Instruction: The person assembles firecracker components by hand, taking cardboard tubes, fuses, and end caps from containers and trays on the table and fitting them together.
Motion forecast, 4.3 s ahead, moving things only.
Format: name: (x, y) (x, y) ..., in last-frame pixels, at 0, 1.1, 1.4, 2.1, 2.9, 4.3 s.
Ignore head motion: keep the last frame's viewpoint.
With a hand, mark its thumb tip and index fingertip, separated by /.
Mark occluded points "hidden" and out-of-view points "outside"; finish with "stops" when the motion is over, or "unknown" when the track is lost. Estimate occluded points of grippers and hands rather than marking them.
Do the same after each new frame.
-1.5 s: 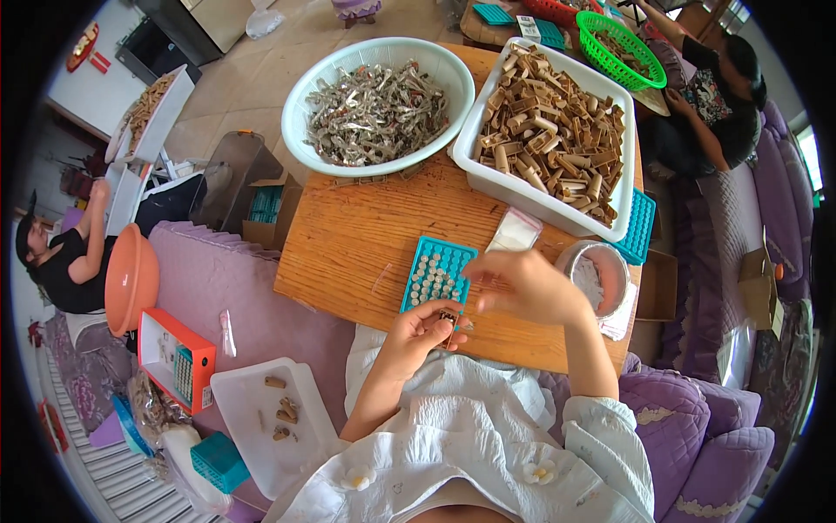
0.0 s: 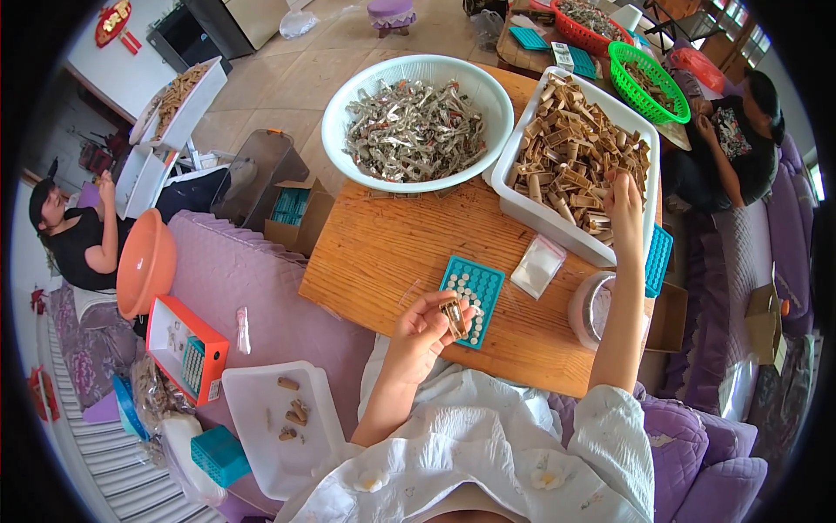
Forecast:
brown tube shell with wire insert: (453, 318) (452, 296) (457, 288) (482, 298) (461, 293) (395, 292)
left hand: (445, 315)/(452, 292) (457, 313)/(447, 275) (461, 307)/(451, 269) (476, 308)/(490, 283) (441, 287)/(469, 275) (367, 275)/(404, 283)
right hand: (623, 175)/(605, 178) (474, 316)/(480, 288) (462, 307)/(470, 278) (460, 312)/(469, 299) (458, 308)/(470, 280) (608, 294)/(610, 290)

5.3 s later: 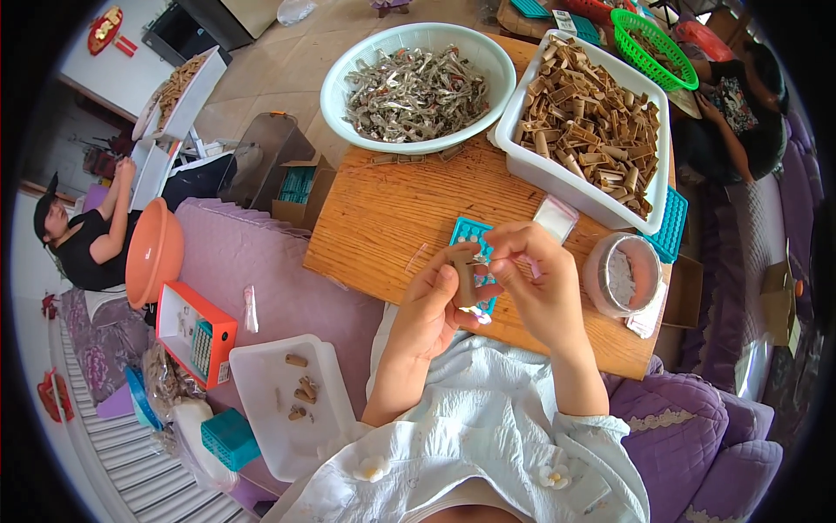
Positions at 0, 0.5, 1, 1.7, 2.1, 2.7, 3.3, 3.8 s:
brown tube shell with wire insert: (464, 278) (462, 279) (457, 274) (458, 276) (460, 279) (461, 286) (462, 284) (450, 316)
left hand: (439, 261)/(469, 244) (453, 257)/(484, 246) (454, 257)/(482, 248) (457, 257)/(486, 250) (460, 259)/(480, 253) (463, 268)/(486, 258) (496, 304)/(481, 272) (467, 331)/(439, 307)
right hand: (493, 260)/(499, 256) (493, 262)/(496, 256) (482, 258)/(482, 250) (487, 260)/(489, 256) (484, 263)/(487, 259) (488, 269)/(485, 262) (501, 290)/(513, 257) (472, 328)/(479, 303)

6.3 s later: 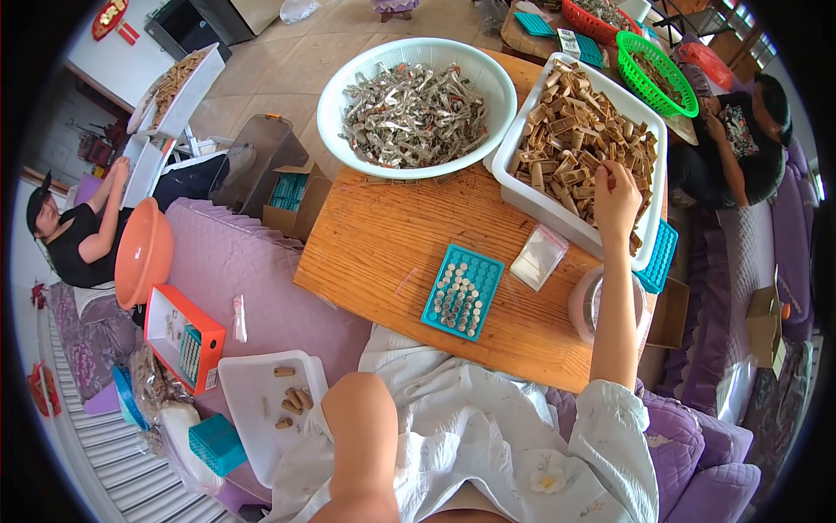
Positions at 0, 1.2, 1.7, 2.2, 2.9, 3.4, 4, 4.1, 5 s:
brown tube shell with wire insert: hidden hidden hidden hidden (501, 212) (485, 253) (462, 272) stops
silver wire bundle: hidden hidden hidden (472, 13) (479, 227) (474, 265) (462, 274) stops

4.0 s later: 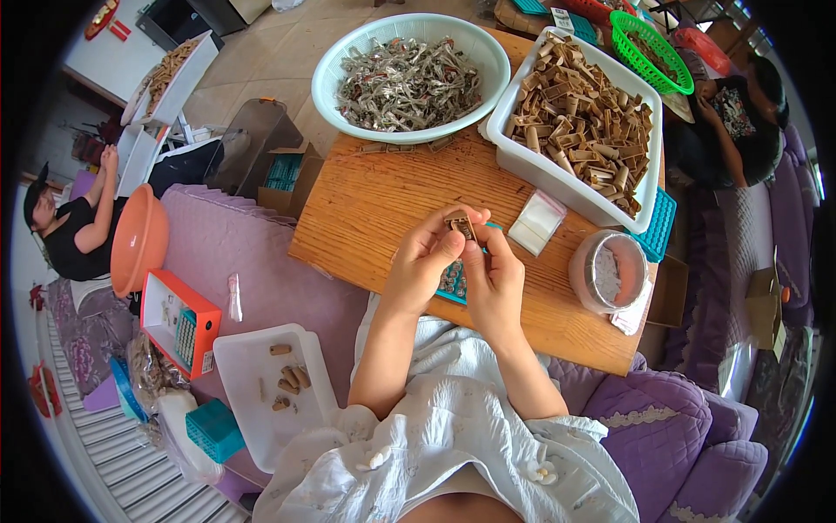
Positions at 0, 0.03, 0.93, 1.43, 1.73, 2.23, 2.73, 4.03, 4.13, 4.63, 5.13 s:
brown tube shell with wire insert: (461, 228) (462, 228) (456, 230) (457, 243) (416, 243) (418, 275) (429, 289) (428, 290) (424, 288) (418, 288) (428, 285)
silver wire bundle: (461, 230) (462, 231) (456, 231) (427, 238) (414, 241) hidden hidden hidden hidden hidden hidden
left hand: (461, 234)/(474, 214) (462, 233)/(474, 213) (446, 232)/(451, 207) (463, 252)/(456, 225) (415, 244)/(407, 216) (414, 272)/(412, 243) (429, 293)/(432, 260) (431, 288)/(437, 262) (426, 284)/(433, 261) (418, 284)/(427, 264) (429, 287)/(435, 263)
right hand: (465, 241)/(465, 234) (464, 243)/(465, 234) (482, 252)/(482, 225) (468, 248)/(469, 227) (500, 241)/(502, 225) (485, 264)/(481, 255) (460, 295)/(440, 269) (452, 287)/(448, 277) (470, 271)/(468, 259) (476, 249)/(476, 238) (443, 283)/(445, 276)

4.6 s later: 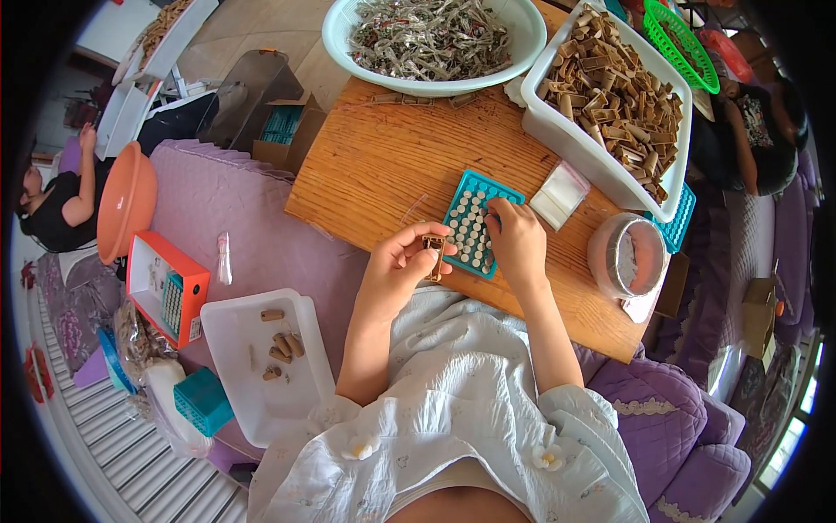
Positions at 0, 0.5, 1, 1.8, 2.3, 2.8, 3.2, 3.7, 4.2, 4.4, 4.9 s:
brown tube shell with wire insert: (434, 255) (446, 253) (440, 249) (457, 253) (459, 250) (491, 268) (465, 242) (456, 228) (466, 234) (470, 239) (486, 246)
brown half-tube cover: hidden hidden hidden hidden hidden hidden hidden (602, 163) (489, 238) (486, 241) (497, 248)
left hand: (435, 251)/(445, 229) (447, 255)/(454, 228) (443, 249)/(452, 230) (457, 258)/(466, 236) (461, 259)/(468, 240) (487, 279)/(501, 259) (459, 232)/(472, 214) (445, 226)/(446, 197) (472, 252)/(462, 212) (480, 257)/(470, 219) (491, 263)/(484, 225)
right hand: (494, 216)/(494, 205) (464, 252)/(469, 245) (502, 221)/(503, 209) (473, 258)/(484, 244) (475, 260)/(478, 243) (508, 271)/(500, 235) (628, 146)/(625, 134) (614, 173)/(608, 154) (491, 255)/(491, 226) (486, 260)/(489, 231) (492, 263)/(501, 237)

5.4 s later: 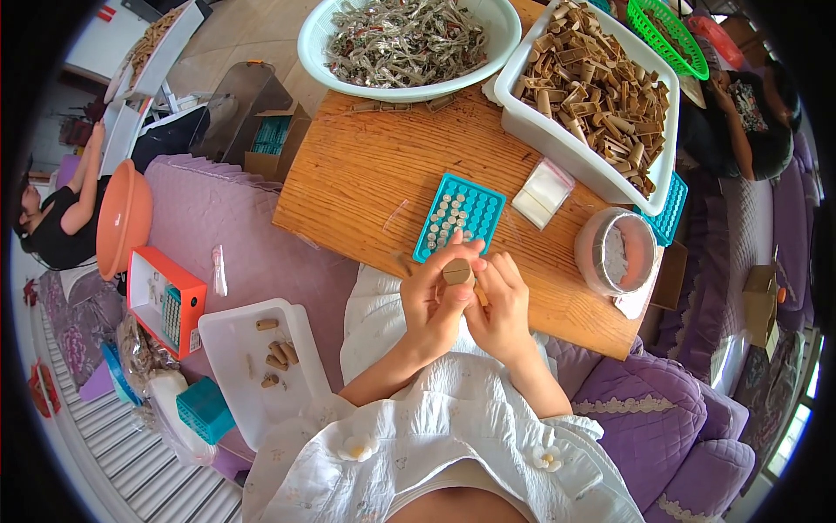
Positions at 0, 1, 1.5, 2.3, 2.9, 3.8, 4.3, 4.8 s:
brown tube shell with wire insert: (456, 272) (487, 284) (474, 262) (472, 277) (483, 279) (470, 268) (476, 258) (474, 251)
silver wire bundle: (406, 263) (443, 246) hidden hidden hidden hidden hidden hidden
left hand: (472, 285)/(472, 249) (497, 296)/(493, 265) (487, 279)/(483, 246) (456, 254)/(489, 257) (469, 253)/(502, 262) (461, 251)/(487, 253) (463, 239)/(490, 238) (467, 257)/(487, 240)
right hand: (455, 286)/(468, 271) (618, 244)/(615, 241) (634, 248)/(632, 239) (496, 275)/(504, 276) (500, 277)/(510, 279) (478, 281)/(483, 270) (490, 262)/(494, 253) (484, 256)/(491, 257)

